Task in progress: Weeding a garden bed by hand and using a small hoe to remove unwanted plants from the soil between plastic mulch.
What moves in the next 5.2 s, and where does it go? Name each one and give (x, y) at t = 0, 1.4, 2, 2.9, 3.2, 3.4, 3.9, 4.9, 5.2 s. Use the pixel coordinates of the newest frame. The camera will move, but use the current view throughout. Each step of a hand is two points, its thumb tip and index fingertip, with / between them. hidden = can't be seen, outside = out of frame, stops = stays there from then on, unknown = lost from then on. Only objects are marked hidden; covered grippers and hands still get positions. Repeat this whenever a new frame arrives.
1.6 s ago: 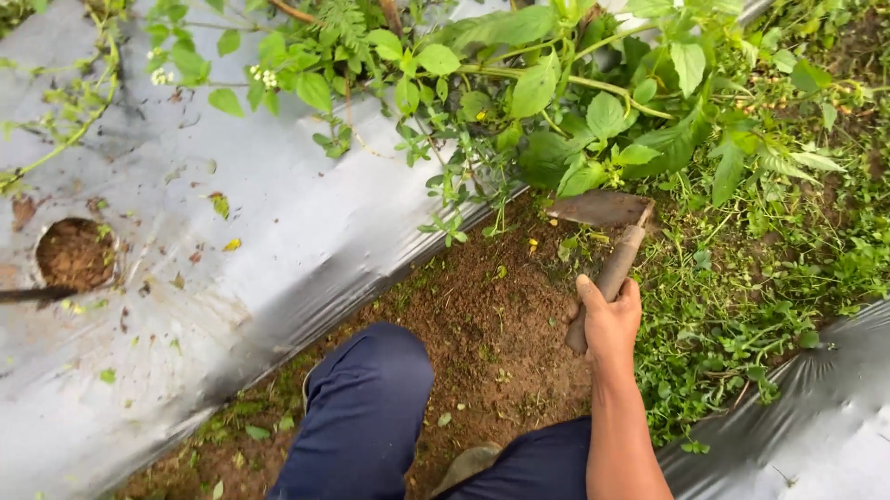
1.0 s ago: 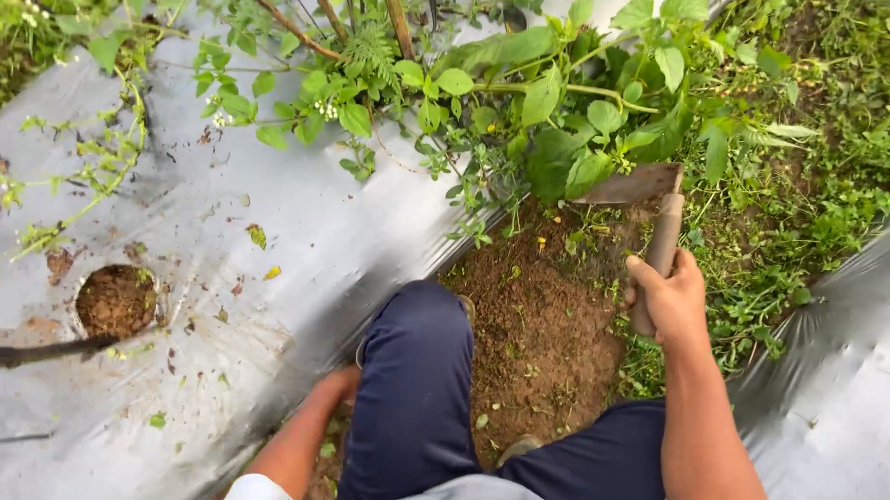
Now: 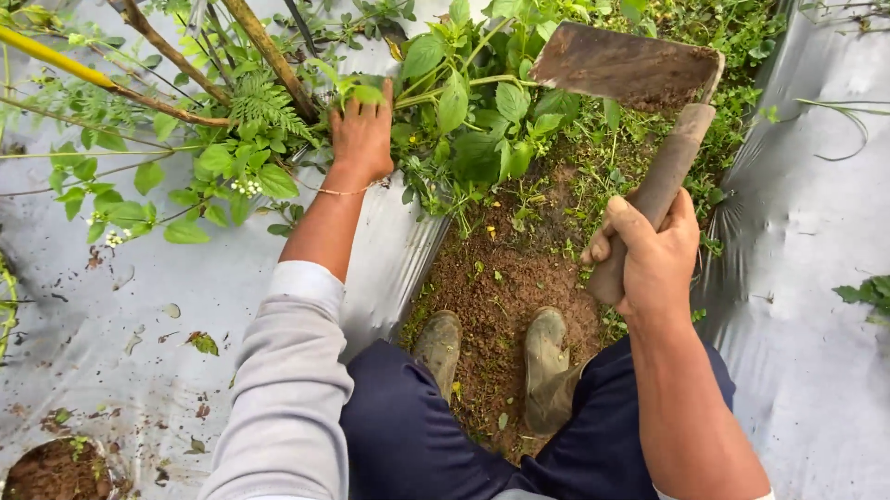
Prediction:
small hoe with wooden handle: (687, 132) (372, 155) (405, 125) (392, 103) (396, 104) (399, 112) (384, 123) (340, 149) (374, 135)
bunch of broad-leaved weeds: (466, 90) (385, 308) (373, 303) (369, 304) (378, 295) (390, 297) (378, 300) (385, 315) (383, 308)
left hand: (386, 159)/(387, 82) (338, 223)/(325, 205) (335, 234)/(327, 205) (311, 247)/(318, 218) (298, 175)/(282, 177) (365, 171)/(301, 179) (318, 179)/(288, 177) (331, 206)/(310, 188) (331, 208)/(305, 180)
right hand: (612, 202)/(637, 205) (391, 187)/(400, 167) (385, 162)/(401, 148) (396, 152)/(408, 142) (398, 152)/(412, 142) (407, 158)/(418, 147) (399, 163)/(406, 151) (389, 167)/(383, 152) (393, 158)/(390, 141)

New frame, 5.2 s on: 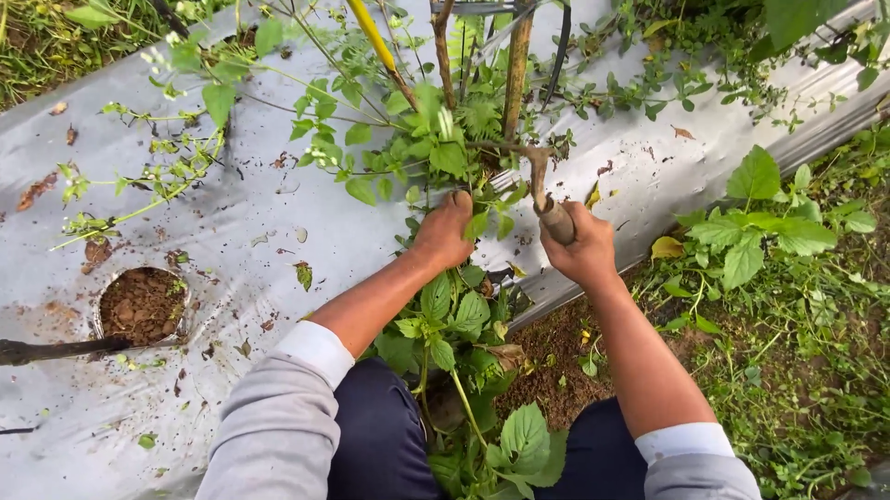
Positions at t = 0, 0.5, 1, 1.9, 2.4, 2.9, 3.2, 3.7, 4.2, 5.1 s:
small hoe with wooden handle: (545, 203) (540, 186) (560, 181) (674, 211) (735, 271) (390, 395) outside outside outside outside
bunch of broad-leaved weeds: (448, 347) (440, 343) (431, 320) (472, 313) (424, 284) outside outside outside outside outside
left hand: (466, 237)/(460, 200) (471, 233)/(471, 226) (424, 215)/(419, 201) (477, 187)/(469, 158) (311, 169)/(285, 139) outside outside outside outside outside
right hand: (548, 231)/(556, 217) (547, 236)/(558, 220) (546, 239)/(562, 226) (623, 275)/(646, 265) (628, 326)/(670, 325) (337, 465)/(345, 425) outside outside outside outside

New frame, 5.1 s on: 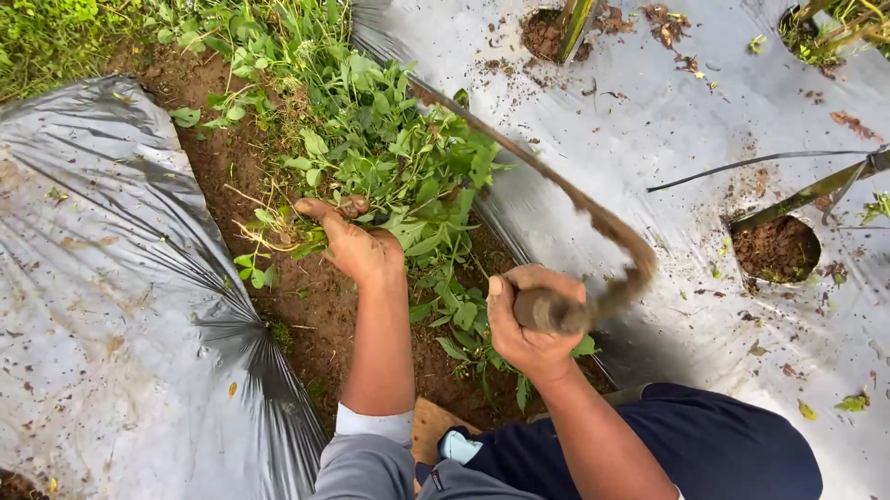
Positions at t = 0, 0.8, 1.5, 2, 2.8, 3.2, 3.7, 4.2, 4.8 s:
small hoe with wooden handle: (591, 308) (576, 238) (697, 279) outside outside outside outside outside outside
bunch of broad-leaved weeds: (327, 222) (312, 151) hidden hidden hidden hidden hidden hidden hidden
left hand: (303, 205)/(343, 211) (353, 164)/(298, 150) (455, 341)/(463, 328) (511, 427)/(508, 416) outside outside outside outside outside
right hand: (490, 280)/(512, 281) (537, 288)/(555, 276) (640, 310)/(653, 310) (837, 434)/(854, 423) outside outside outside outside outside

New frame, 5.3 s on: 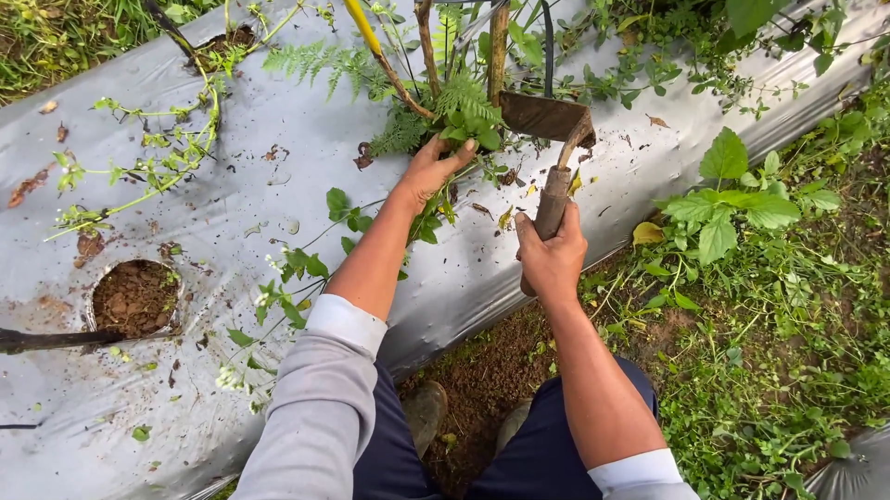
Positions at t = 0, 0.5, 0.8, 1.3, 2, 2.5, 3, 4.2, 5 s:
small hoe with wooden handle: (559, 175) (561, 175) (560, 175) (546, 178) (528, 177) (525, 177) (496, 188) (534, 175) (538, 173)
bunch of white-flowered weeds: (313, 264) (319, 262) (329, 257) (382, 200) (270, 224) (369, 262) (334, 250) (299, 242) (303, 231)
left hand: (475, 143)/(465, 140) (485, 162)/(469, 156) (456, 149)/(437, 138) (398, 165)/(406, 182) (321, 129)/(347, 100) (447, 204)/(437, 195) (451, 208)/(449, 199) (418, 204)/(415, 196) (337, 154)/(329, 132)
right hand: (526, 218)/(545, 212) (525, 219)/(546, 218) (527, 219)/(547, 219) (520, 223)/(538, 223) (496, 225)/(522, 225) (501, 218)/(523, 218) (515, 214)/(521, 205) (528, 214)/(540, 205) (521, 212)/(535, 206)

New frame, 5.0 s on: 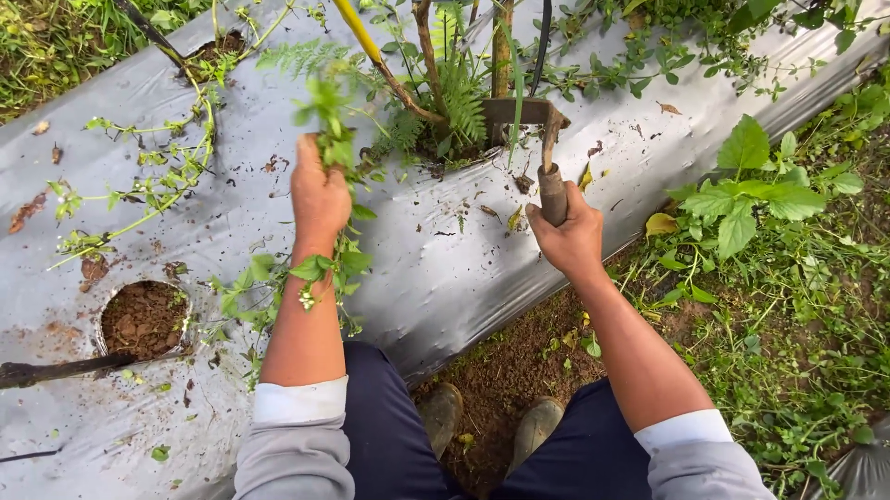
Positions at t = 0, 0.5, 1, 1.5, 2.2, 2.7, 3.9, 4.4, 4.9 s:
small hoe with wooden handle: (549, 172) (554, 170) (555, 169) (548, 170) (551, 166) (589, 161) (646, 159) (654, 154) (654, 168)
bunch of white-flowered weeds: (313, 257) (319, 247) (255, 97) (266, 152) (275, 200) (278, 210) (342, 181) (346, 171) (282, 227)
left hand: (341, 166)/(331, 142) (405, 174)/(397, 156) (387, 127)/(429, 91) (422, 122)/(420, 112) (413, 194)/(421, 175) (410, 227)/(416, 220) (493, 152)/(482, 99) (483, 149)/(476, 107) (398, 236)/(401, 216)
right hand: (533, 214)/(548, 206) (534, 213)/(552, 208) (528, 207)/(555, 217) (525, 208)/(546, 209) (529, 209)/(551, 208) (549, 204)/(565, 212) (585, 190)/(601, 197) (590, 188)/(606, 198) (588, 195)/(606, 204)

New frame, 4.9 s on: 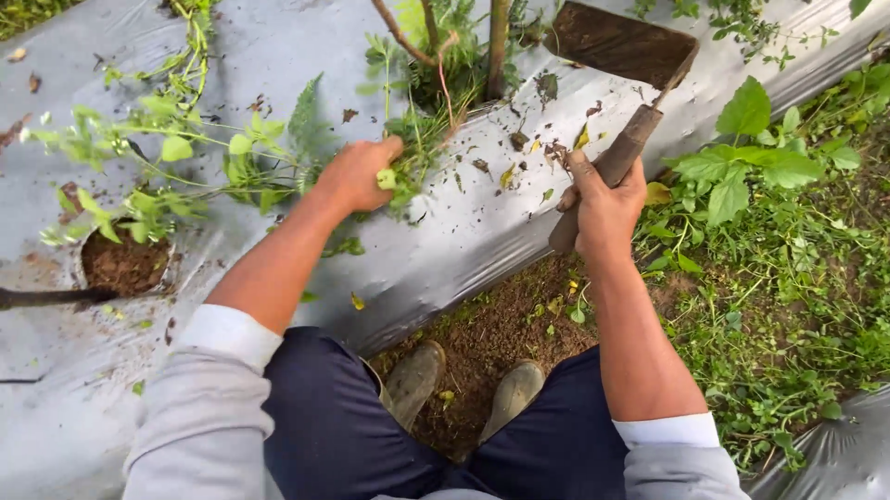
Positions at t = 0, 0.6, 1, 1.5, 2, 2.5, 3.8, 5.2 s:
small hoe with wooden handle: (645, 119) (614, 118) (615, 117) (613, 113) (624, 110) (619, 105) (488, 142) (475, 176)
bunch of white-flowered weeds: (264, 167) (174, 220) (326, 129) (374, 147) (363, 156) (364, 149) (151, 358) outside
left hand: (384, 186)/(388, 165) (258, 228)/(270, 224) (444, 125)/(460, 72) (487, 121)/(464, 64) (470, 117)/(467, 97) (473, 140)/(462, 123) (202, 399)/(181, 388) (196, 462)/(190, 443)
right hand: (577, 147)/(595, 158) (552, 155)/(572, 163) (553, 151)/(573, 163) (556, 146)/(572, 159) (564, 145)/(580, 157) (561, 142)/(575, 152) (467, 191)/(485, 186) (447, 226)/(465, 222)

